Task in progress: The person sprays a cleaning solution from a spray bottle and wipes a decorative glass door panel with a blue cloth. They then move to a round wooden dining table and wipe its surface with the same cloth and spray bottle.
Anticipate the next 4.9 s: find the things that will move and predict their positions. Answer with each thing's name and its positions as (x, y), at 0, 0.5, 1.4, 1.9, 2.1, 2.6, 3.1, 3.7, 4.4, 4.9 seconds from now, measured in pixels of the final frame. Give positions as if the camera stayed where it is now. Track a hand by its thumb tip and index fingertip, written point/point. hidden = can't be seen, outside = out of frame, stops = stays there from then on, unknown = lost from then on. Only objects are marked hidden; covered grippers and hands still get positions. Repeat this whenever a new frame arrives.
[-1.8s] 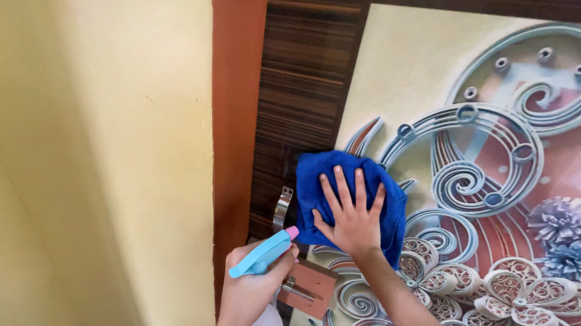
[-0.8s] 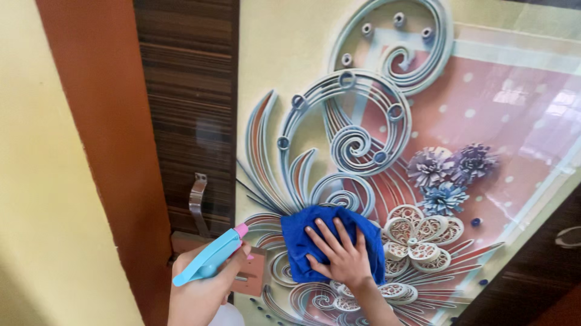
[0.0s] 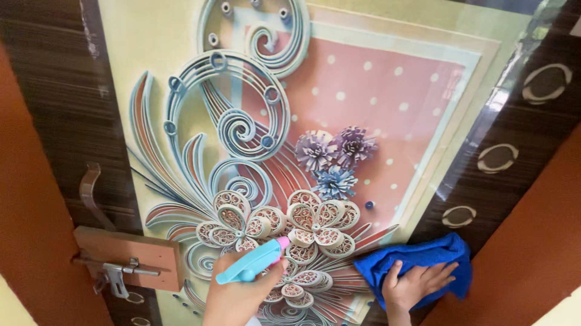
spray bottle with blue and pink head: (251, 267) (259, 292) (146, 277) (70, 277) (48, 281) (26, 294) (81, 299) (187, 295) (266, 282) (307, 243)
blue cloth: (416, 270) (414, 269) (262, 195) (183, 193) (170, 193) (182, 216) (272, 243) (401, 248) (420, 220) (420, 235)
left hand: (283, 266)/(277, 258) (291, 291)/(290, 267) (182, 265)/(177, 254) (110, 263)/(114, 245) (93, 265)/(97, 252) (80, 275)/(84, 265) (135, 278)/(132, 277) (232, 283)/(226, 276) (310, 271)/(301, 248) (335, 243)/(327, 240)
right hand: (399, 259)/(437, 253) (395, 255)/(435, 249) (231, 198)/(244, 166) (153, 205)/(149, 170) (143, 204)/(134, 169) (162, 228)/(155, 200) (249, 252)/(249, 226) (375, 244)/(404, 233) (392, 200)/(434, 177) (404, 208)/(450, 196)

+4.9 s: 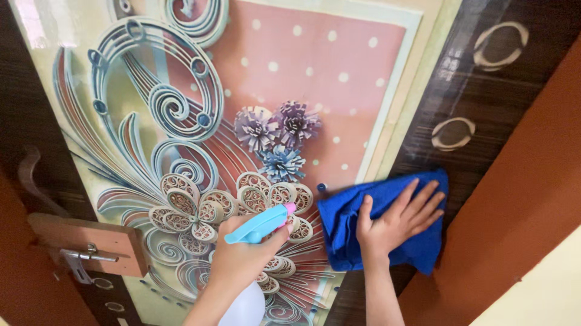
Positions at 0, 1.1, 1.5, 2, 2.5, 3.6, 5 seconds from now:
spray bottle with blue and pink head: (258, 230) (238, 277) (224, 279) (177, 281) (111, 270) (85, 267) (128, 264)
blue cloth: (384, 222) (374, 270) (346, 240) (281, 230) (216, 233) (204, 248) (268, 180)
left hand: (287, 230)/(281, 228) (265, 273)/(261, 264) (250, 271)/(247, 270) (204, 269)/(201, 272) (142, 257)/(140, 251) (111, 258)/(114, 255) (156, 255)/(157, 251)
right hand: (368, 194)/(417, 180) (362, 245)/(405, 238) (310, 232)/(329, 206) (244, 234)/(246, 204) (180, 239)/(172, 212) (172, 257)/(167, 233) (228, 182)/(236, 145)

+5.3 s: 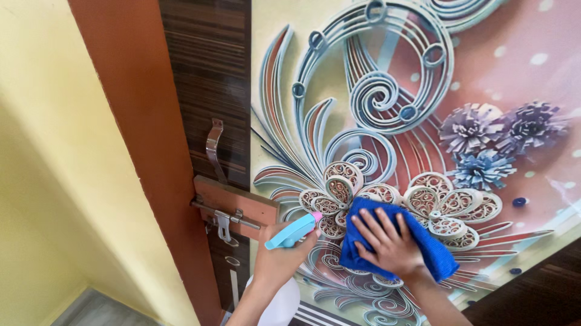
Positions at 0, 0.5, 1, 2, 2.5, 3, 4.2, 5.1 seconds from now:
spray bottle with blue and pink head: (290, 236) (289, 201) (302, 196) (344, 270) (359, 267) (351, 234) (270, 187) (188, 186)
blue cloth: (394, 239) (430, 222) (567, 98) (430, 288) (535, 235) outside (427, 80) (267, 79)
left hand: (318, 233)/(314, 230) (318, 198)/(313, 198) (333, 194)/(329, 197) (374, 267)/(368, 264) (390, 266)/(383, 263) (385, 233)/(377, 230) (302, 183)/(297, 189) (217, 181)/(218, 188)
right hand: (356, 242)/(355, 216) (386, 223)/(381, 194) (501, 94)/(551, 24) (398, 282)/(394, 262) (477, 221)/(498, 191) (525, 148)/(562, 94) (368, 82)/(379, 13) (225, 95)/(211, 33)

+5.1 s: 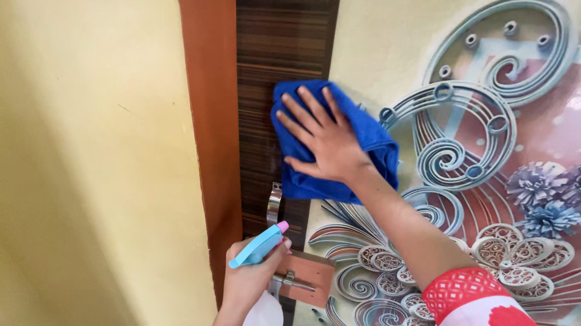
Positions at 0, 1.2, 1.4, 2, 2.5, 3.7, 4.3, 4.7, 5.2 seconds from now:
spray bottle with blue and pink head: (257, 251) (264, 277) (274, 279) (304, 307) outside (398, 325) (376, 323) outside outside
blue cloth: (330, 145) (349, 247) (400, 249) outside outside (446, 287) (523, 310) outside outside
left hand: (285, 243)/(285, 250) (294, 268)/(291, 273) (303, 270)/(299, 276) (335, 289)/(330, 298) (399, 321)/(385, 311) (429, 322)/(420, 316) (406, 323)/(396, 300) outside/(413, 313) outside/(433, 323)
right hand: (289, 160)/(280, 110) (332, 255)/(316, 230) (377, 252)/(373, 225) outside (548, 277)/outside (411, 281)/(428, 260) (492, 289)/(545, 283) (564, 240)/outside (551, 294)/outside

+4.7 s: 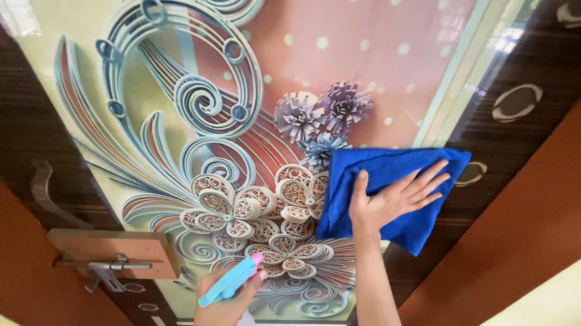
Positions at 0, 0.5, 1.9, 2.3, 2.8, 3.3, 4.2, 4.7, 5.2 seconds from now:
spray bottle with blue and pink head: (230, 284) (244, 286) (274, 284) (269, 289) (259, 294) (251, 299) outside outside outside
blue cloth: (389, 196) (393, 236) (420, 200) (404, 258) (412, 229) (379, 221) (235, 250) (235, 245) (337, 209)
left hand: (261, 279)/(257, 264) (276, 277)/(272, 269) (304, 273)/(299, 266) (299, 277)/(294, 269) (289, 282)/(284, 276) (280, 285)/(275, 276) (153, 318)/(153, 315) (122, 321)/(121, 323) (151, 319)/(149, 316)
right hand: (363, 172)/(425, 167) (367, 220)/(419, 220) (385, 192)/(437, 187) (370, 247)/(418, 238) (371, 221)/(418, 198) (334, 233)/(353, 199) (211, 265)/(199, 242) (215, 262)/(199, 240) (304, 221)/(307, 190)

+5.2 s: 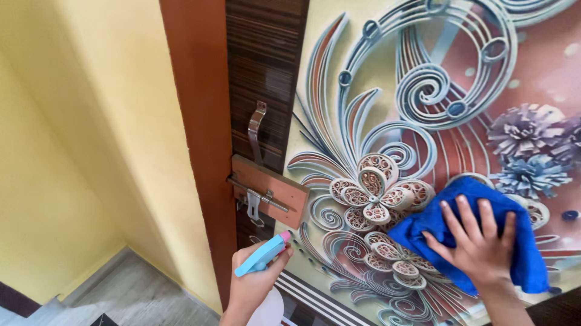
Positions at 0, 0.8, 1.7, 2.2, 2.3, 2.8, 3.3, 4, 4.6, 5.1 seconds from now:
spray bottle with blue and pink head: (261, 259) (304, 300) (319, 307) (325, 321) (323, 324) (326, 316) (310, 320) (286, 318) (269, 313) (285, 318)
blue cloth: (475, 235) (576, 283) (506, 296) (467, 300) (459, 304) (456, 321) outside (368, 263) (317, 233) (311, 243)
left hand: (291, 251)/(287, 248) (335, 291)/(331, 287) (342, 306)/(341, 293) (345, 322)/(344, 314) outside/(343, 315) (344, 321)/(342, 313) (329, 322)/(327, 314) (304, 321)/(303, 319) (286, 315)/(285, 312) (304, 324)/(304, 319)
right hand: (428, 233)/(445, 204) (524, 269)/outside (496, 284)/(545, 285) (461, 290)/(491, 291) (454, 291)/(482, 291) (434, 308)/(476, 302) (428, 313)/(470, 305) (340, 256)/(349, 237) (293, 231)/(299, 212) (293, 245)/(291, 226)

